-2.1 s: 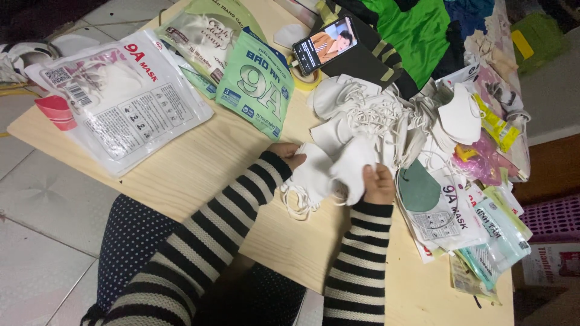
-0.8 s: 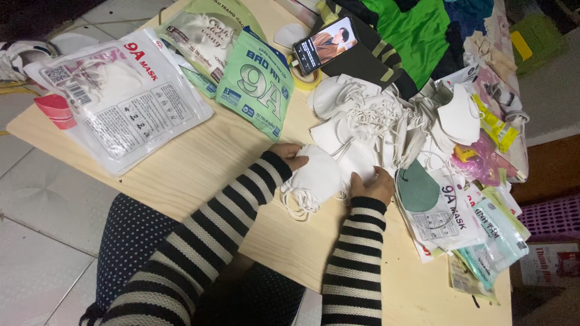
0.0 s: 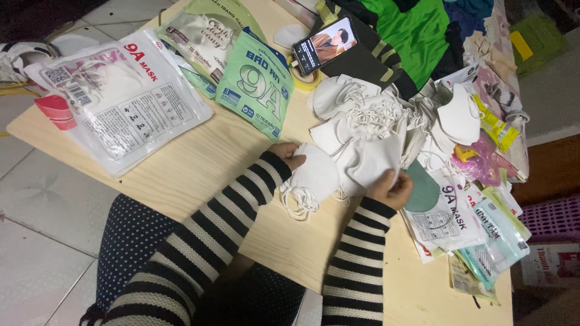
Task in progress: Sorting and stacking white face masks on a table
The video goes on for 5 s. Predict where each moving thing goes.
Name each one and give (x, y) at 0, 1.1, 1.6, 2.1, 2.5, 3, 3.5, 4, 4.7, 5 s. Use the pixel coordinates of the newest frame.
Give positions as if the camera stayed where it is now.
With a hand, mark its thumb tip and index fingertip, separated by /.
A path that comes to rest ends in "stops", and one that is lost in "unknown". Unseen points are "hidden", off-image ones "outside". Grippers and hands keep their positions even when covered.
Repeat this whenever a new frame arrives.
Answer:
white face mask: (375, 160) (321, 172) hidden hidden hidden hidden hidden hidden hidden hidden
white face mask: hidden (360, 158) (358, 161) (366, 164) (322, 173) (322, 171) (321, 169) hidden hidden hidden
white face mask: hidden hidden hidden hidden hidden hidden hidden (359, 157) (358, 162) (390, 162)
left hand: (304, 156)/(303, 153) (308, 158)/(308, 153) (308, 158)/(308, 153) (305, 157)/(304, 152) (307, 157)/(305, 154) (311, 160)/(308, 153) (312, 159)/(309, 154) (309, 160)/(306, 150) (303, 162)/(316, 138) (306, 165)/(320, 140)
right hand: (392, 172)/(398, 173) (354, 170)/(364, 169) (361, 174)/(377, 168) (380, 168)/(382, 168) (341, 168)/(344, 168) (341, 166)/(342, 168) (339, 167)/(341, 169) (352, 167)/(361, 167) (367, 172)/(374, 172) (400, 173)/(401, 173)

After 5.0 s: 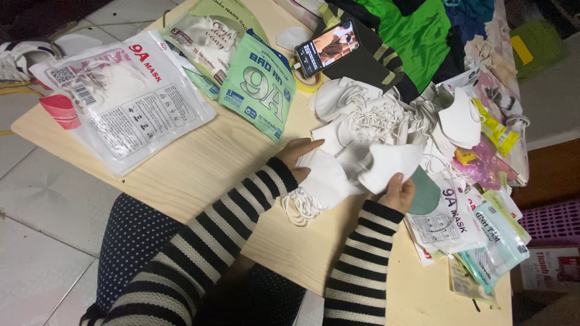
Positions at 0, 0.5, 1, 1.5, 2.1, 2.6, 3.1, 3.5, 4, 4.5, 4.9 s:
white face mask: (391, 165) (326, 175) (325, 174) (323, 174) hidden hidden hidden hidden hidden hidden hidden
white face mask: hidden hidden hidden hidden (358, 163) (354, 163) (354, 164) (354, 164) (352, 165) (376, 164) (326, 173)
left hand: (307, 166)/(322, 142) (314, 170)/(321, 151) (305, 163)/(312, 166) (313, 160)/(310, 154) (302, 158)/(306, 150) (307, 152)/(308, 144) stops
right hand: (402, 175)/(402, 175) (341, 171)/(344, 171) (341, 170)/(344, 170) (344, 167)/(347, 168) (351, 178)/(382, 166) (362, 175)/(374, 174) (368, 172)/(379, 168) (349, 177)/(365, 174) (349, 177)/(366, 175) (396, 172)/(404, 177) (346, 168)/(349, 168)

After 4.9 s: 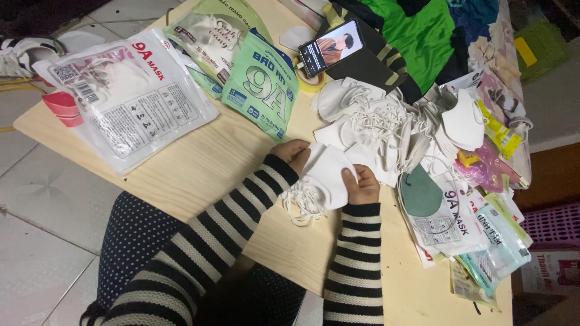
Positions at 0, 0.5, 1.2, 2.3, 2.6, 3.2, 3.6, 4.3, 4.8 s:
white face mask: hidden hidden (357, 163) (378, 170) (355, 173) (324, 173) (324, 173) (326, 168) hidden
left hand: (308, 151)/(310, 146) (315, 155)/(316, 152) (312, 154)/(312, 155) (307, 150)/(307, 154) (309, 150)/(307, 150) (314, 155)/(318, 151) (317, 154)/(319, 154) (313, 149)/(308, 158) (312, 155)/(306, 160)
right hand: (348, 169)/(351, 169) (338, 168)/(341, 169) (351, 177)/(373, 167) (390, 172)/(399, 178) (355, 165)/(366, 165) (330, 167)/(343, 162) (332, 166)/(345, 161) (356, 180)/(379, 169) (360, 177)/(374, 174)

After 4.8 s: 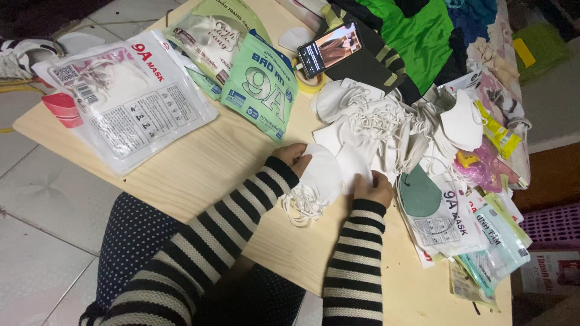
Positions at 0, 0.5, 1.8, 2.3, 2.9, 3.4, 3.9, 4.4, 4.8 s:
white face mask: (354, 165) (378, 164) (299, 133) (310, 153) hidden hidden hidden hidden hidden
white face mask: hidden hidden hidden (357, 159) (326, 169) (324, 172) hidden hidden hidden
left hand: (311, 155)/(305, 160) (308, 155)/(309, 132) (286, 127)/(286, 126) (301, 140)/(295, 145) (307, 145)/(308, 143) (316, 154)/(309, 145) (315, 158)/(309, 154) (310, 155)/(307, 150) (309, 152)/(305, 147)
right hand: (359, 177)/(373, 174) (389, 165)/(386, 166) (309, 176)/(332, 157) (358, 174)/(376, 161) (354, 169)/(354, 167) (361, 166)/(363, 165) (356, 178)/(378, 170) (369, 176)/(377, 172) (373, 175)/(378, 174)

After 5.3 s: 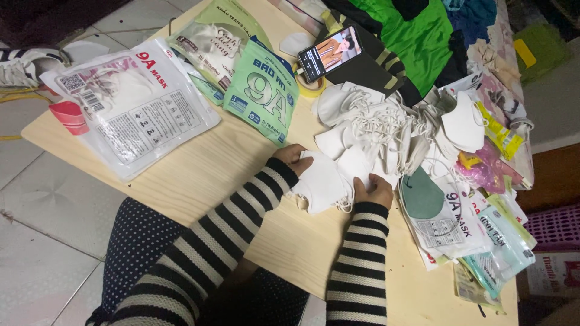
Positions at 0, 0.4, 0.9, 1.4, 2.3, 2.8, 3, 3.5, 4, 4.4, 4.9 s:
stack of white face masks: (321, 182) (320, 183) (321, 183) (322, 185) (323, 193) (323, 191) (313, 186) (308, 188) (316, 188) (305, 169) (315, 185)
white face mask: (355, 165) (356, 167) (354, 165) (351, 166) (326, 186) hidden hidden hidden hidden hidden hidden
white face mask: hidden hidden hidden hidden (365, 168) (348, 167) (346, 166) (347, 181) (320, 183) hidden hidden
white face mask: hidden hidden hidden hidden hidden hidden hidden hidden (363, 169) (358, 181) (319, 181)
left hand: (314, 157)/(310, 154) (311, 158)/(309, 153) (315, 159)/(309, 153) (311, 161)/(305, 153) (312, 165)/(316, 163) (321, 163)/(315, 166) (307, 158)/(305, 161) (303, 157)/(300, 158) (310, 148)/(309, 155) (287, 143)/(286, 145) (309, 156)/(303, 155)
right hand: (357, 180)/(372, 177) (372, 175)/(379, 179) (356, 180)/(373, 174) (362, 175)/(371, 175) (339, 181)/(343, 177) (356, 178)/(374, 169) (357, 175)/(373, 168) (367, 171)/(371, 170) (334, 173)/(337, 171) (386, 177)/(388, 174) (339, 168)/(342, 165)

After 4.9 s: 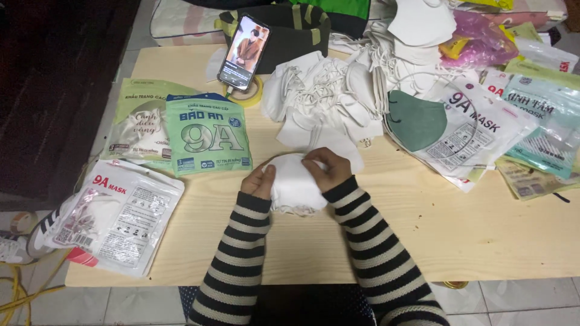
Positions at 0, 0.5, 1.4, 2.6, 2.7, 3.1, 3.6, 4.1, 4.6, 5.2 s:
stack of white face masks: (295, 187) (280, 172) (303, 184) stops
white face mask: hidden (328, 151) (310, 177) hidden hidden hidden hidden hidden hidden hidden
white face mask: hidden hidden hidden (318, 168) (310, 175) (306, 180) hidden hidden hidden hidden
white face mask: hidden hidden hidden hidden hidden hidden (329, 146) (328, 147) (327, 156) (305, 181)
left hand: (275, 165)/(274, 164) (257, 164)/(260, 164) (279, 162)/(275, 158) (281, 161)/(275, 161) (281, 164)/(278, 162) (287, 165)/(282, 162) (283, 164)/(279, 163) (286, 165)/(279, 166) (284, 163)/(280, 163) (287, 167)/(281, 163)
right hand: (305, 160)/(306, 155) (339, 143)/(350, 133) (315, 160)/(318, 154) (322, 154)/(330, 145) (321, 161)/(327, 155) (314, 157)/(317, 155) (346, 153)/(352, 148) (349, 152)/(352, 151) (345, 144)/(347, 138) (336, 148)/(341, 142)

